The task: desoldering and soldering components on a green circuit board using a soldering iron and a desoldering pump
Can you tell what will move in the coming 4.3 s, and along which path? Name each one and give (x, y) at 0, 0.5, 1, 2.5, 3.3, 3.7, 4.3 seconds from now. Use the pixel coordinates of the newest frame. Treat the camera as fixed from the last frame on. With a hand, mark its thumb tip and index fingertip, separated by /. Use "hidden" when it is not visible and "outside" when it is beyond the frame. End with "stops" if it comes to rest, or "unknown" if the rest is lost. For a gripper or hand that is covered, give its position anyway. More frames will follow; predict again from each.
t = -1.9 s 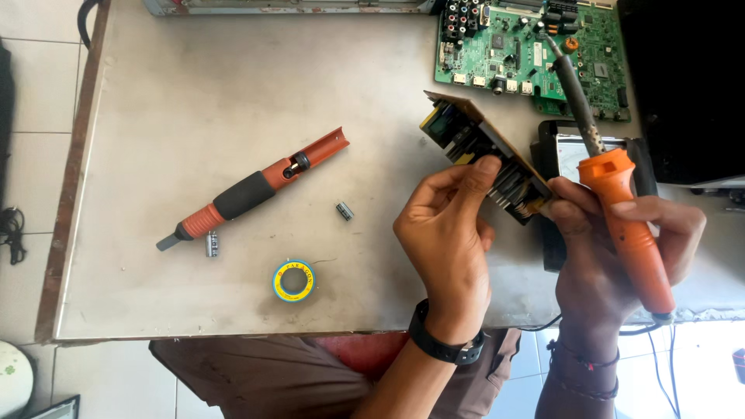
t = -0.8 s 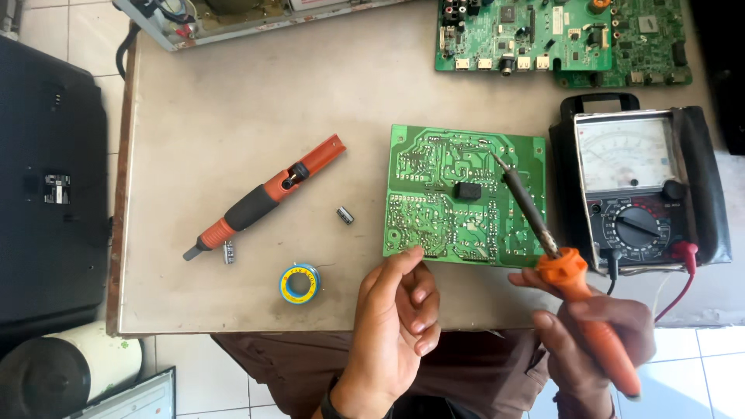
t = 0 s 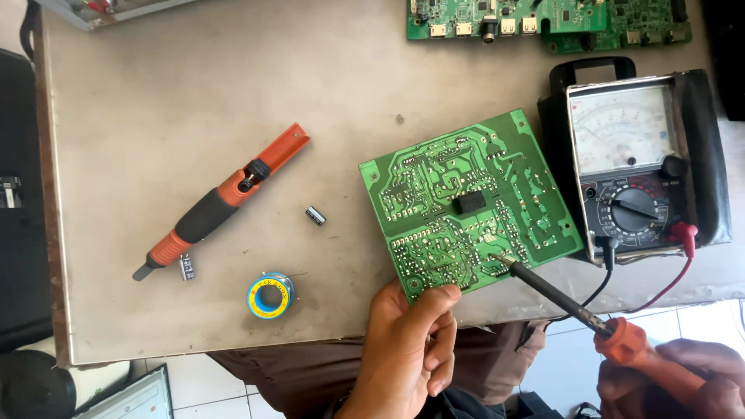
orange-handled soldering iron: (622, 341) (639, 339) (636, 350) (613, 385) (618, 388) (617, 393) (616, 400)
left hand: (458, 292)/(442, 305) (458, 299)/(441, 318) (459, 303)/(438, 320) (461, 306)/(444, 308) stops
right hand: (731, 389)/(672, 350) (668, 378)/(629, 346) (698, 369)/(625, 341) (654, 399)/(603, 386) (658, 396)/outside (661, 407)/(611, 397) (620, 405)/outside

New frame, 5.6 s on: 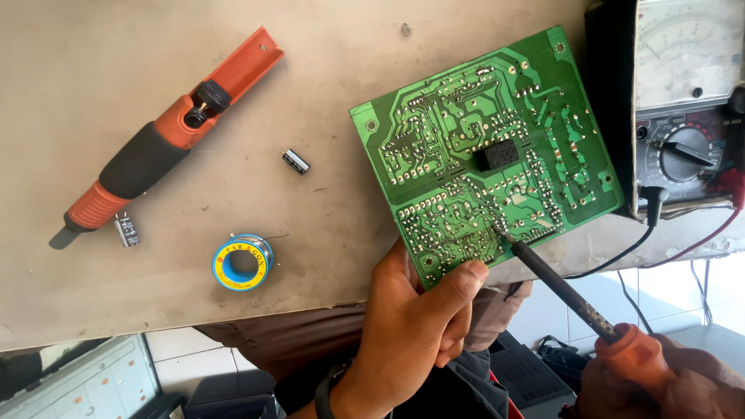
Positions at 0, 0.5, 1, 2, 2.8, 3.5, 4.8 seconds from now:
orange-handled soldering iron: (630, 351) (622, 350) (644, 363) (638, 355) (608, 359) (631, 371) (669, 333)
left hand: (480, 267)/(460, 269) (477, 269)/(457, 276) (480, 264)/(456, 271) (481, 268)/(460, 272) (477, 267)/(456, 271) (479, 269)/(457, 273) (479, 280)/(455, 289)
right hand: (626, 351)/(632, 391) (655, 354)/(597, 368) (647, 366)/(627, 389) (682, 365)/(641, 389) (610, 360)/(596, 399) (609, 340)/(619, 400) (670, 314)/(668, 314)

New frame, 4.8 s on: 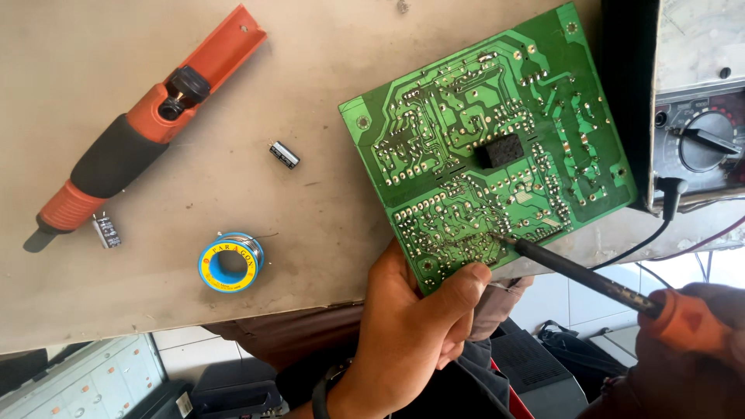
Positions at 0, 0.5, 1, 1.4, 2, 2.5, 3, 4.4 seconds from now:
orange-handled soldering iron: (678, 318) (704, 270) (702, 326) (690, 329) (671, 332) (663, 346) (625, 383) hidden
left hand: (484, 269)/(458, 278) (488, 268)/(460, 286) (490, 275)/(465, 285) (482, 277)/(467, 278) (480, 272)/(454, 308) (485, 267)/(457, 289) (481, 268)/(449, 296) (475, 273)/(427, 310)
right hand: (680, 299)/(677, 299) (702, 269)/(707, 236) (694, 296)/(691, 325) (689, 297)/(676, 325) (678, 302)/(678, 331) (728, 370)/(727, 381) (594, 397)/(613, 384) unknown

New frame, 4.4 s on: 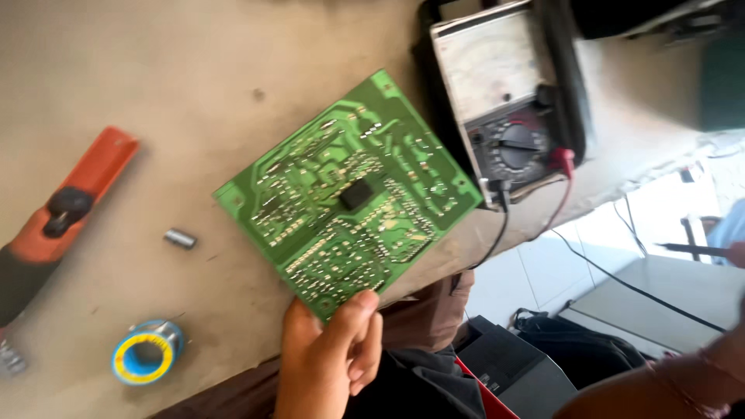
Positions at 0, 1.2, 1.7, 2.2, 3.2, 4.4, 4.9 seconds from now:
green circuit board with black block: (348, 196) (359, 197) (374, 196) stops
orange-handled soldering iron: hidden (602, 264) (522, 322) (557, 328) (553, 335) (577, 320) (584, 315)
left hand: (372, 299)/(341, 343) (382, 296)/(356, 329) (382, 299)/(363, 328) (377, 299)/(367, 317) (377, 302)/(366, 322) (389, 299)/(381, 296) (381, 303)/(377, 303)

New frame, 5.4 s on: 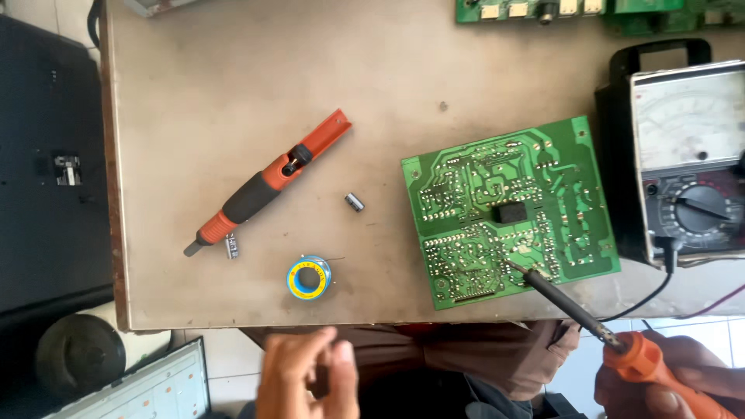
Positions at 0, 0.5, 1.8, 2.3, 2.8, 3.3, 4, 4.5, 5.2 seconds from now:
orange-handled soldering iron: (634, 356) outside (633, 384) (584, 372) (645, 371) (588, 395) (579, 383) stops
blue and yellow solder spool: (309, 277) (308, 266) outside outside (437, 399) (403, 367) (424, 336) (427, 330) (439, 326)
left hand: (341, 342)/(328, 329) (339, 256)/(304, 232) (503, 416)/outside (467, 408)/(457, 415) (484, 396)/(488, 408) (428, 312)/(429, 318) (441, 291)/(442, 303) (442, 287)/(443, 298) (444, 276)/(444, 302)
right hand: (622, 350)/(669, 400) outside outside (484, 413)/outside (523, 395)/outside outside/(610, 407) outside/(598, 400) outside/(597, 395) outside/(598, 403)

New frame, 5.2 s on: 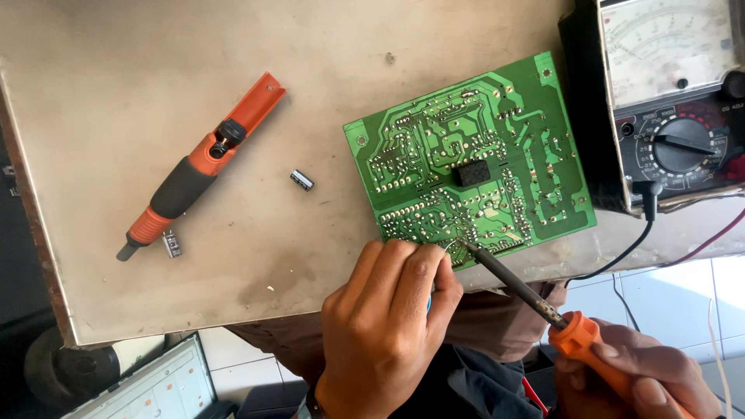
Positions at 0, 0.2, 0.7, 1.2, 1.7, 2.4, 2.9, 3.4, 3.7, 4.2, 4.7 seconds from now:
green circuit board with black block: (469, 170) (469, 170) (469, 170) (469, 170) (469, 170) (482, 164) stops
orange-handled soldering iron: (576, 336) (576, 336) (576, 337) (609, 340) (605, 340) (589, 337) (590, 338) (591, 340) (592, 340) (623, 346) (648, 347)
blue and yellow solder spool: (427, 303) (430, 303) (304, 292) (290, 257) stops
left hand: (428, 247)/(430, 275) (433, 248)/(433, 272) (318, 244)/(317, 244) (304, 233)/(295, 219) (409, 294)/(457, 305) (412, 252)/(462, 330) (416, 250)/(449, 329) (416, 249)/(437, 325) (415, 250)/(434, 326) (417, 254)/(441, 327) (420, 259)/(459, 320)
right hand: (637, 380)/(598, 359) (638, 382)/(598, 355) (622, 364)/(595, 361) (686, 389)/(646, 373) (681, 389)/(638, 370) (656, 381)/(616, 364) (661, 386)/(622, 364) (583, 351)/(657, 361) (665, 382)/(623, 366) (697, 391)/(658, 382) (737, 396)/(692, 384)

